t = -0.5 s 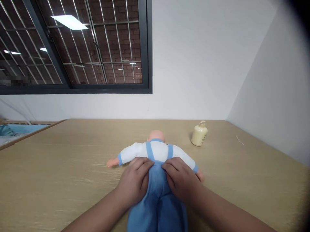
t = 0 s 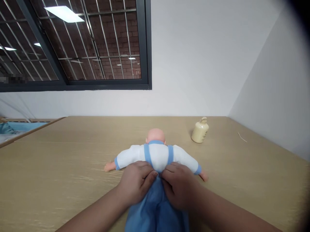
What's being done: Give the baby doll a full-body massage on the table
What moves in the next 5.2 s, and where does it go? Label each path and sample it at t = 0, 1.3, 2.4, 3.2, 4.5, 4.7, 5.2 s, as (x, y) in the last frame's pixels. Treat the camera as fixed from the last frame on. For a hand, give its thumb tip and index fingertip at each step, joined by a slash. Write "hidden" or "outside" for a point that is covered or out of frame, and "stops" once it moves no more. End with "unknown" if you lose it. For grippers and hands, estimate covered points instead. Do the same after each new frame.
left hand: (155, 172)/(153, 183) (152, 174)/(156, 165) (153, 175)/(157, 162) (153, 176)/(156, 156) (153, 175)/(153, 151) (150, 168)/(149, 155) (145, 168)/(137, 181)
right hand: (164, 181)/(167, 186) (162, 181)/(158, 169) (160, 179)/(158, 165) (161, 179)/(159, 158) (160, 179)/(161, 152) (160, 177)/(163, 155) (163, 171)/(168, 150)

